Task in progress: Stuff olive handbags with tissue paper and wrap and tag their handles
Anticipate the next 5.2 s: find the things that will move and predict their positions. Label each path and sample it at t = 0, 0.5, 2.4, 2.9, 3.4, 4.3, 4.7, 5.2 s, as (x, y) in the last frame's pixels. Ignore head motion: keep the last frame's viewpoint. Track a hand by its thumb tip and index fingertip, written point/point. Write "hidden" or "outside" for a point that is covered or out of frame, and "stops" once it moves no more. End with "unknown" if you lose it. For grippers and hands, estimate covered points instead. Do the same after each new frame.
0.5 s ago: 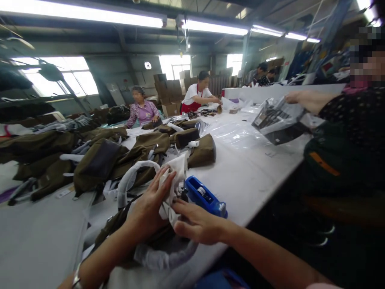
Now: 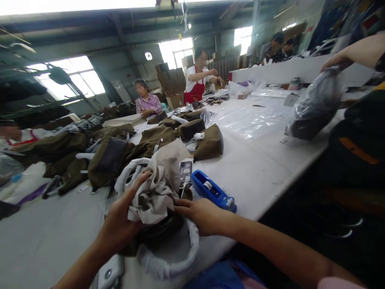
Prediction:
crumpled tissue paper: (156, 189) (166, 191) hidden (119, 170) stops
olive handbag with white-wrapped handles: (158, 231) (147, 232) hidden (163, 184) (163, 184) (135, 208) (135, 218) (135, 218)
bunch of brown hang tags: hidden hidden (177, 116) (209, 128) (285, 205) (265, 210) (266, 210) (246, 217)
left hand: (153, 205)/(147, 174) (170, 193)/(168, 159) unknown
right hand: (188, 227)/(171, 210) (185, 216)/(176, 217) (171, 100)/(172, 103) (196, 105)/(192, 106) (265, 174)/(262, 173) (254, 183)/(254, 185) (255, 184)/(255, 187) (234, 181)/(235, 186)

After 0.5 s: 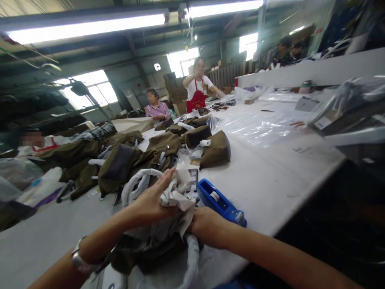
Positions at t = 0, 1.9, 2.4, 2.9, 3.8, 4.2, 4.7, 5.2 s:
crumpled tissue paper: (171, 201) hidden (126, 178) stops
olive handbag with white-wrapped handles: (150, 249) hidden (168, 198) (168, 198) (140, 219) (139, 230) stops
bunch of brown hang tags: hidden (183, 124) (215, 138) (305, 228) (280, 231) (281, 231) (258, 240) (232, 259)
right hand: (190, 232)/(181, 233) (177, 109)/(178, 112) (201, 116)/(198, 117) (279, 190)/(275, 188) (265, 198)/(266, 200) (267, 199)/(268, 202) (243, 197)/(244, 201) (211, 212)/(211, 215)

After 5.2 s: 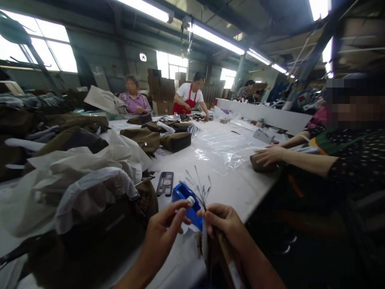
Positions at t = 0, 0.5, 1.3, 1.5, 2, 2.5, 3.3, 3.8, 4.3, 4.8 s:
bunch of brown hang tags: (221, 257) (214, 269) (203, 257) (201, 255) (187, 273) (180, 262) (180, 250) (182, 243) (170, 265) (170, 264)
white paper strip: hidden (187, 206) (195, 211) (195, 209) (173, 226) (158, 229) (157, 246) (154, 261) (161, 237) (163, 234)
left hand: (187, 214)/(193, 210) (191, 202)/(192, 208) (192, 212)/(193, 209) (190, 215)/(193, 210) (172, 226)/(176, 229) (155, 237)/(157, 229) (159, 231)/(158, 244) (157, 233)/(152, 249) (157, 233)/(161, 228) (155, 238)/(162, 226)
right hand: (204, 213)/(199, 217) (191, 223)/(191, 228) (190, 214)/(202, 209) (187, 214)/(197, 203) (168, 231)/(172, 231) (156, 239)/(161, 240) (173, 221)/(166, 216) (154, 276)/(147, 280) (159, 232)/(159, 243) (161, 228)/(164, 243)

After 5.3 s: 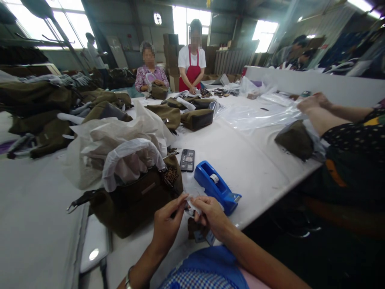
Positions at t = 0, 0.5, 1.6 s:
bunch of brown hang tags: (199, 230) (199, 229) (205, 224)
white paper strip: (191, 205) (191, 204) (194, 197)
left hand: (184, 204)/(188, 196) (182, 207)/(190, 203) (186, 215)/(193, 219)
right hand: (190, 199)/(193, 212) (190, 200)/(190, 209) (188, 173)/(188, 176)

